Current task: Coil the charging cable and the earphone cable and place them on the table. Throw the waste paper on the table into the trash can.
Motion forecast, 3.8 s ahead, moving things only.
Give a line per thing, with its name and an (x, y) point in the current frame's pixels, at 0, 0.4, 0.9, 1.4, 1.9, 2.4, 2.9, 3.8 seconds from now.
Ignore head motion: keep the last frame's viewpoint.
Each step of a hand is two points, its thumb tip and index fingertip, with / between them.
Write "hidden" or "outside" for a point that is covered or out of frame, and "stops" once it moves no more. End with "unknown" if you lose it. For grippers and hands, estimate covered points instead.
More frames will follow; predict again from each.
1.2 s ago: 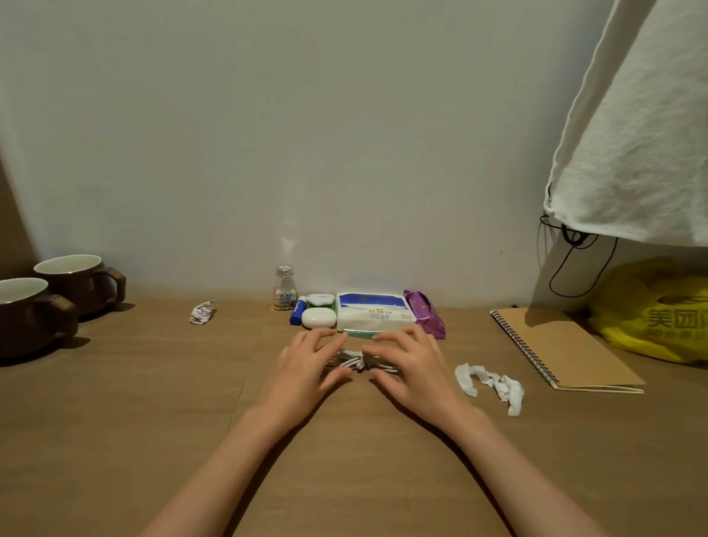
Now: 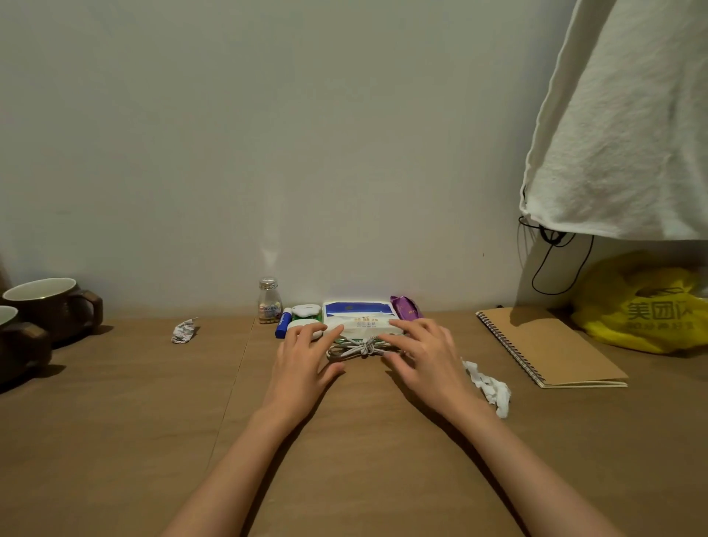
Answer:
torn white tissue: (489, 386) (489, 386) (461, 403) (245, 381) (212, 345) (222, 355) hidden outside
crumpled printed paper ball: (185, 331) (185, 331) (185, 331) (185, 331) (188, 327) (172, 333) outside outside
left hand: (344, 362)/(339, 322) (319, 376)/(323, 347) (284, 379)/(287, 353) (188, 348)/(162, 325) (196, 328)/(188, 308) (185, 328)/(183, 313) outside/(20, 443) outside
right hand: (388, 354)/(381, 332) (464, 376)/(477, 344) (453, 381)/(453, 384) (301, 364)/(299, 370) (270, 350)/(270, 360) (274, 349)/(272, 357) (131, 462)/(127, 464) outside

